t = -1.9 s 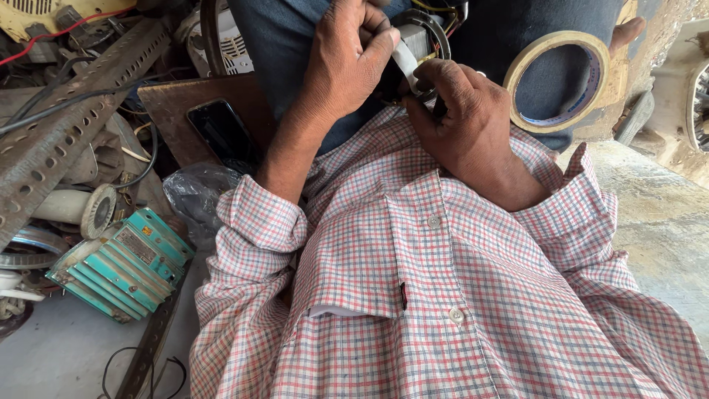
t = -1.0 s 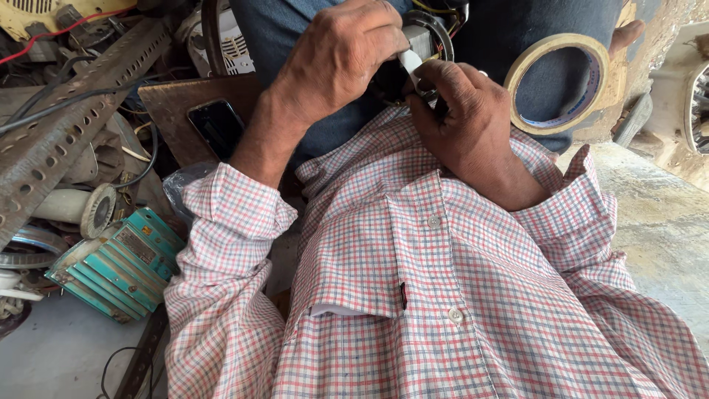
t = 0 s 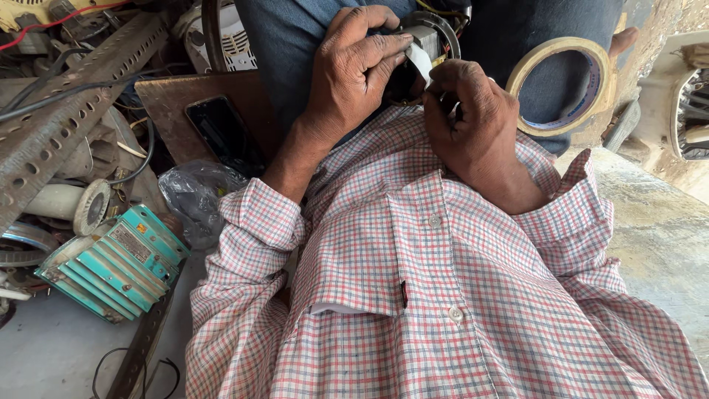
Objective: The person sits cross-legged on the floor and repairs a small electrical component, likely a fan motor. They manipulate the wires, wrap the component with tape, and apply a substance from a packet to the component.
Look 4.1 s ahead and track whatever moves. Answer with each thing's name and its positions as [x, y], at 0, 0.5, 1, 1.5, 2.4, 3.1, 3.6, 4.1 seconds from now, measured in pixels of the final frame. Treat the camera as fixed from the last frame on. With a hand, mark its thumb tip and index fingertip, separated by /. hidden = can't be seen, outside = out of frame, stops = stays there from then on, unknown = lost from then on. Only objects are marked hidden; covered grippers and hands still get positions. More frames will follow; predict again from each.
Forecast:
masking tape roll: [558, 86] [558, 86] [558, 86] [558, 86] [558, 86] [558, 86] [580, 85] [582, 135]
small electric motor with wires: [424, 51] [422, 51] [413, 62] [402, 60] [400, 61] [406, 58] [424, 60] [424, 60]
strip of masking tape: [420, 62] [419, 61] [415, 66] [408, 68] [406, 62] [408, 68] [415, 68] [415, 68]
left hand: [406, 51]/[409, 40] [407, 50]/[409, 39] [438, 122]/[405, 95] [408, 102]/[397, 101] [412, 101]/[399, 96] [413, 103]/[397, 96] [388, 91]/[382, 83] [460, 124]/[471, 71]
right hand: [429, 91]/[441, 75] [423, 88]/[435, 61] [457, 71]/[460, 63] [420, 90]/[417, 72] [420, 88]/[400, 88] [440, 86]/[428, 49] [502, 121]/[554, 89] [504, 196]/[519, 145]

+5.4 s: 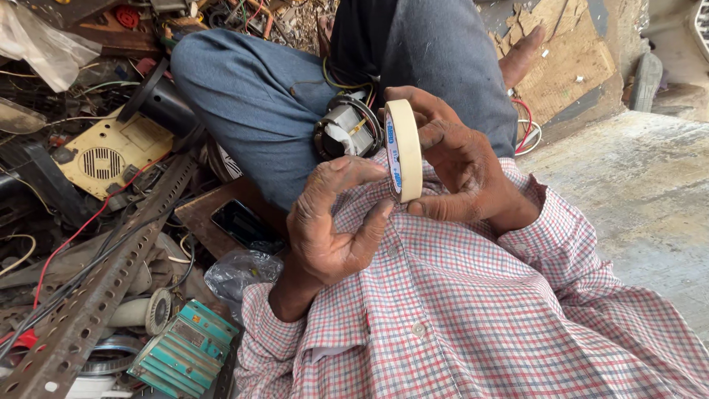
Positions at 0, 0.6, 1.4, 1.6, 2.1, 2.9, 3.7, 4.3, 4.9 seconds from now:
masking tape roll: [403, 151] [395, 155] [407, 146] [404, 150] [394, 160] [401, 164] [415, 164] [417, 161] [422, 153]
left hand: [385, 201]/[348, 161] [391, 197]/[350, 129] [392, 198]/[367, 154] [392, 195]/[363, 155] [404, 226]/[361, 122] [418, 210]/[389, 148] [425, 205]/[406, 163] [418, 208]/[382, 137] [421, 216]/[409, 143]
right hand: [412, 212]/[405, 156] [401, 214]/[393, 176] [411, 209]/[418, 92] [407, 211]/[412, 99] [397, 214]/[402, 133] [430, 218]/[397, 105] [437, 210]/[399, 108] [447, 211]/[406, 105] [436, 198]/[407, 105]

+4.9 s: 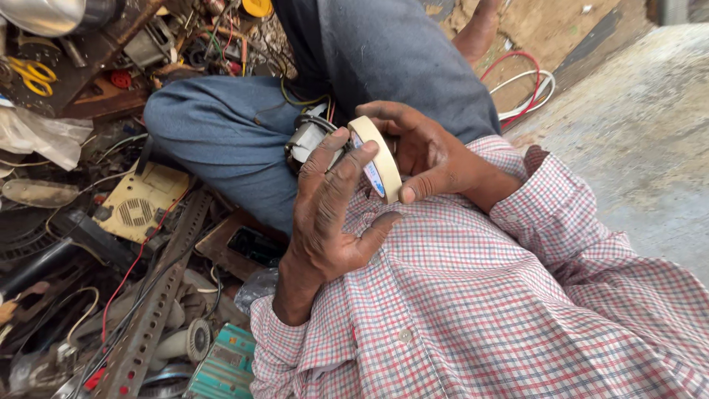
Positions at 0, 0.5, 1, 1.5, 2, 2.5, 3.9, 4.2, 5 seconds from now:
masking tape roll: [376, 160] [371, 167] [379, 167] [375, 164] [377, 164] [377, 155] [374, 122] [376, 121] [373, 115]
left hand: [400, 215]/[352, 157] [399, 221]/[329, 135] [402, 216]/[335, 156] [393, 209]/[320, 136] [403, 212]/[322, 139] [399, 203]/[332, 143] [365, 157]/[323, 134] [357, 156]/[316, 128] [365, 138]/[352, 97]
right hand: [407, 197]/[364, 107] [399, 222]/[370, 112] [411, 219]/[367, 112] [407, 216]/[361, 112] [409, 220]/[367, 110] [408, 209]/[366, 100] [368, 186]/[374, 76] [372, 183]/[379, 72] [368, 170]/[375, 70]

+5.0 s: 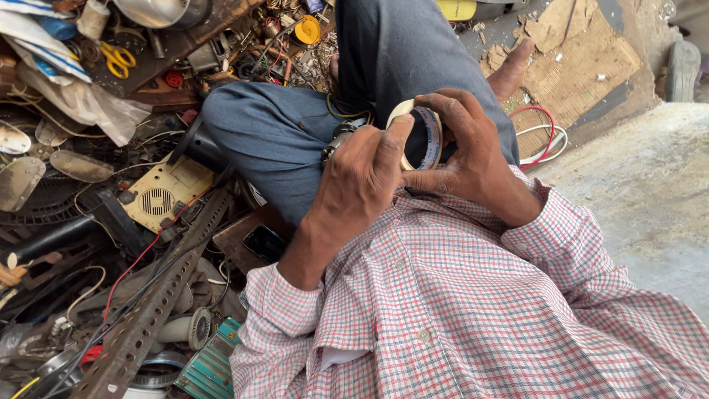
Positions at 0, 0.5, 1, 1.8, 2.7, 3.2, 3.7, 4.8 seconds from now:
masking tape roll: [414, 135] [414, 133] [414, 133] [411, 135] [411, 133] [411, 130] [406, 118] [413, 120]
left hand: [403, 155]/[401, 115] [394, 164]/[371, 125] [402, 158]/[377, 116] [393, 149]/[371, 115] [385, 159]/[371, 126] [397, 150]/[379, 126] [384, 151]/[366, 137] [396, 146]/[387, 136]
right hand: [399, 185]/[421, 98] [402, 184]/[423, 94] [402, 183]/[422, 96] [398, 182]/[422, 95] [400, 184]/[421, 96] [399, 184]/[422, 97] [400, 168]/[415, 141] [413, 174]/[419, 147]

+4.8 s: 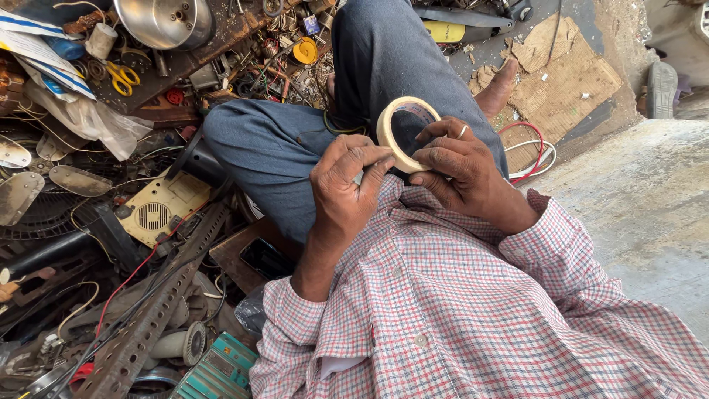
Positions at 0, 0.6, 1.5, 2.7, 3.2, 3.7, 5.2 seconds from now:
masking tape roll: [409, 134] [406, 135] [407, 135] [444, 121] stops
strip of masking tape: hidden [371, 164] [390, 174] [335, 217] [350, 203] [346, 193] [324, 189]
left hand: [392, 158]/[385, 149] [373, 163]/[366, 159] [393, 186]/[382, 186] [335, 216]/[326, 210] [342, 202]/[332, 200] [346, 192]/[335, 188] [344, 187]/[324, 176]
right hand: [409, 185]/[414, 159] [411, 171]/[413, 153] [417, 165]/[415, 149] [393, 192]/[402, 161] [366, 201]/[370, 189] [364, 194]/[369, 185] [355, 177]/[353, 172]

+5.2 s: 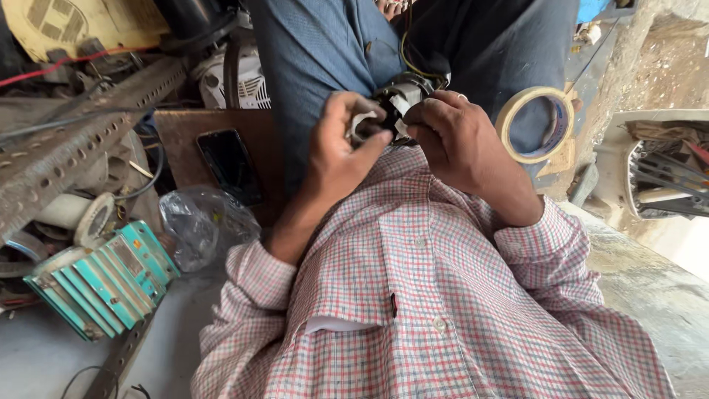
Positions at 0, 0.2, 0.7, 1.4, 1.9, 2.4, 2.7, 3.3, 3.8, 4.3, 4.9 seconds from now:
strip of masking tape: [363, 122] [377, 122] [390, 124] [391, 111] [371, 134] [392, 150] [383, 138] [378, 105] [368, 101] [393, 105] [394, 110]
left hand: [388, 132]/[372, 108] [400, 125]/[383, 109] [400, 123]/[387, 109] [404, 111]/[388, 100] [386, 133]/[374, 121] [404, 159]/[401, 140] [395, 144]/[389, 125] [394, 100]/[376, 97] [375, 98]/[366, 91] [381, 105]/[379, 107] [374, 121]/[380, 112]
right hand: [410, 128]/[410, 122] [410, 131]/[412, 124] [417, 121]/[421, 118] [416, 107]/[421, 100] [412, 109]/[420, 106] [414, 108]/[416, 104] [416, 109]/[423, 102] [395, 123]/[406, 112] [396, 119]/[408, 112] [395, 116]/[400, 93] [401, 131]/[410, 96]

